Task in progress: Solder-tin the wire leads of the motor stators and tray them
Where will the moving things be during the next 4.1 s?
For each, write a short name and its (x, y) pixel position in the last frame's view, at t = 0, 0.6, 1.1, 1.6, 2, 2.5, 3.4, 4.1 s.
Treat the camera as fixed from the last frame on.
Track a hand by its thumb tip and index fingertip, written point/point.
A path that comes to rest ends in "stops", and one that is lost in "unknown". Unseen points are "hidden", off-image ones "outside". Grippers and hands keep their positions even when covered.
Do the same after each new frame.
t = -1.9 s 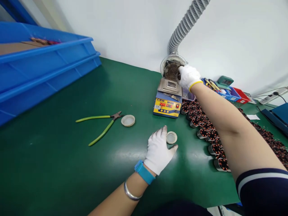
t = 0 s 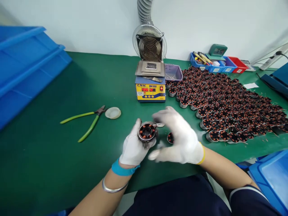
copper-wound motor stator: hidden (154, 136) (155, 130) (160, 135) (170, 125) (166, 128) (165, 126) (171, 116)
right hand: (153, 145)/(152, 116) (156, 125)/(157, 128) (159, 124)/(160, 129) (165, 145)/(153, 123) (167, 136)/(165, 118) (162, 136)/(161, 121) (169, 130)/(160, 118) (172, 122)/(167, 111)

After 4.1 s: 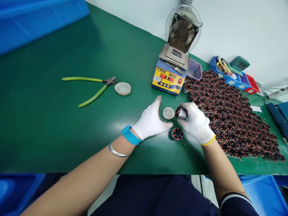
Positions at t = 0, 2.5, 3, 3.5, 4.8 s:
copper-wound motor stator: (181, 113) (192, 32) (195, 126) (184, 135) (184, 135)
copper-wound motor stator: hidden hidden hidden (196, 103) (174, 122)
left hand: (170, 120)/(162, 97) (166, 111)/(157, 95) (167, 111)/(155, 93) (163, 109)/(152, 90) unknown
right hand: (182, 119)/(180, 107) (183, 39)/(188, 41) (189, 130)/(192, 116) (195, 109)/(196, 98) (182, 116)/(174, 120)

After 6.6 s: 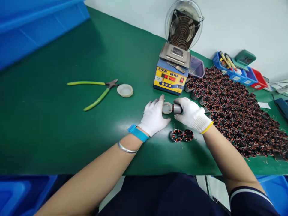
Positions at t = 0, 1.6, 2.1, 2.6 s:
copper-wound motor stator: (177, 109) hidden (190, 34) (201, 86)

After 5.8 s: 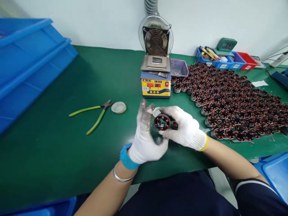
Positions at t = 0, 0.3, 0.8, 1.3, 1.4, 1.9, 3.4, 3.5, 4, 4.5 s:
copper-wound motor stator: (162, 122) (170, 127) (171, 122) (169, 108) (170, 106) (167, 107) (163, 33) (163, 35) (162, 37) hidden
right hand: (160, 131)/(156, 111) (175, 129)/(165, 115) (173, 126)/(165, 112) (171, 114)/(165, 101) (171, 112)/(166, 100) (169, 112)/(167, 105) (157, 46)/(162, 41) (158, 48)/(161, 42) (156, 45)/(161, 43) unknown

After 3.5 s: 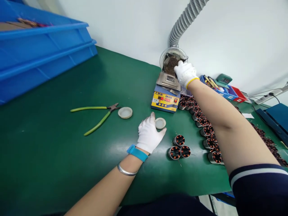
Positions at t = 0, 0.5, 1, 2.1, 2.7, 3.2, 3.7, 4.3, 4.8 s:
copper-wound motor stator: hidden hidden hidden (171, 128) (170, 139) (171, 138) (171, 138) (173, 138) (184, 144)
left hand: (163, 127)/(154, 113) (164, 127)/(154, 113) (164, 127)/(153, 113) (161, 124)/(168, 122) (164, 129)/(164, 136) (166, 132)/(167, 134) (175, 141)/(173, 134) (175, 156)/(170, 133) (162, 147)/(155, 158)

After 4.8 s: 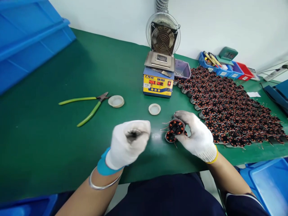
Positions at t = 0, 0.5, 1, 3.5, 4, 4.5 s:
copper-wound motor stator: (177, 127) (176, 113) (166, 105) (178, 45) (186, 110) (185, 127)
left hand: (151, 131)/(144, 142) (147, 115)/(146, 111) (158, 114)/(149, 95) (158, 111)/(146, 98) (181, 150)/(183, 126) (179, 146)/(183, 131)
right hand: (178, 131)/(173, 117) (177, 119)/(175, 105) (167, 113)/(165, 105) (176, 39)/(177, 47) (184, 115)/(186, 106) (185, 134)/(185, 122)

